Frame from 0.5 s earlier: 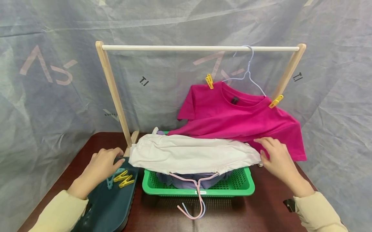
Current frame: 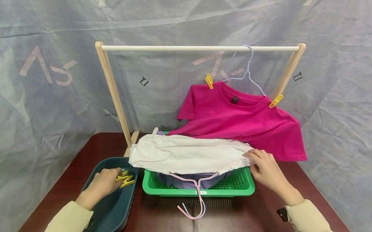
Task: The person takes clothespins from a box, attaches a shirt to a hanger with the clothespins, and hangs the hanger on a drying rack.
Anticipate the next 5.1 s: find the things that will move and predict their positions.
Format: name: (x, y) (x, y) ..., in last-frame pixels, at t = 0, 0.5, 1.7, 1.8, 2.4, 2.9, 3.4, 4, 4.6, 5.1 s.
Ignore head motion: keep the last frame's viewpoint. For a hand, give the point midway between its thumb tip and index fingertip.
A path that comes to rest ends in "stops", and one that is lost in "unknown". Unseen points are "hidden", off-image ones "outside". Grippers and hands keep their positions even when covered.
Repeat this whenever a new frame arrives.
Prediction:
white T-shirt on pink hanger: (195, 154) (195, 154) (194, 154) (194, 154) (194, 154) (194, 153) (193, 151) (192, 147) stops
yellow clothespin: (127, 183) (127, 183) (130, 182) (130, 183) (129, 180) (128, 178) (124, 176) (116, 172) (118, 152) (125, 144)
left hand: (121, 180) (121, 186) (129, 183) (130, 183) (132, 182) (131, 181) (124, 182) (119, 173) (118, 156) (124, 146)
right hand: (249, 161) (245, 163) (247, 163) (247, 163) (246, 162) (246, 159) (247, 155) (248, 149) (248, 145) (247, 143)

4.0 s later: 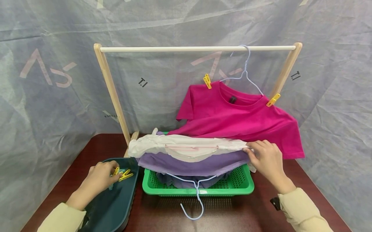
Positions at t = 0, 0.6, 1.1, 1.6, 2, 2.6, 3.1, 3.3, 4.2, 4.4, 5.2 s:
yellow clothespin: (116, 172) (118, 153) (124, 144) (138, 136) (144, 132) (150, 130) stops
left hand: (119, 173) (117, 156) (123, 147) (136, 140) (142, 136) (147, 133) (148, 133) (148, 133) (150, 135) (147, 134) (123, 148)

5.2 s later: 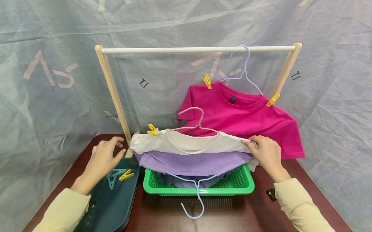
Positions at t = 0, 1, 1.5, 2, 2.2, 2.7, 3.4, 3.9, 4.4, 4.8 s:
yellow clothespin: (126, 175) (130, 173) hidden hidden hidden (126, 175) (124, 155) (143, 158) (166, 159) (188, 158)
left hand: (124, 147) (130, 173) (133, 175) (131, 179) (131, 179) (128, 177) (127, 157) (146, 162) (169, 162) (191, 160)

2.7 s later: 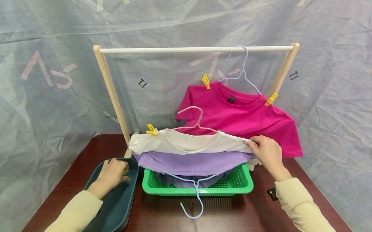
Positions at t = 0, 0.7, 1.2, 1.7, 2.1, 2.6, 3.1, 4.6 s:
yellow clothespin: (126, 175) (123, 155) (142, 158) (165, 159) (187, 158) (211, 154) hidden hidden
left hand: (127, 177) (126, 158) (145, 162) (168, 163) (190, 160) (214, 157) (230, 138) (231, 137)

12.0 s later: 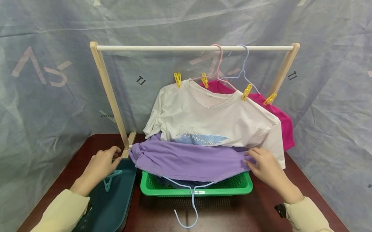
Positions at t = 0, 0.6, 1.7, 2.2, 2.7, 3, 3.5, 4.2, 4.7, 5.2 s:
teal clothespin: (108, 184) (108, 187) hidden hidden hidden hidden (114, 154) (135, 143) (146, 146) (148, 146)
left hand: (120, 156) (111, 176) (109, 180) (109, 184) (108, 185) (108, 181) (114, 154) (133, 144) (144, 147) (146, 146)
right hand: (246, 160) (243, 169) (242, 167) (243, 162) (243, 160) (243, 158) (243, 156) stops

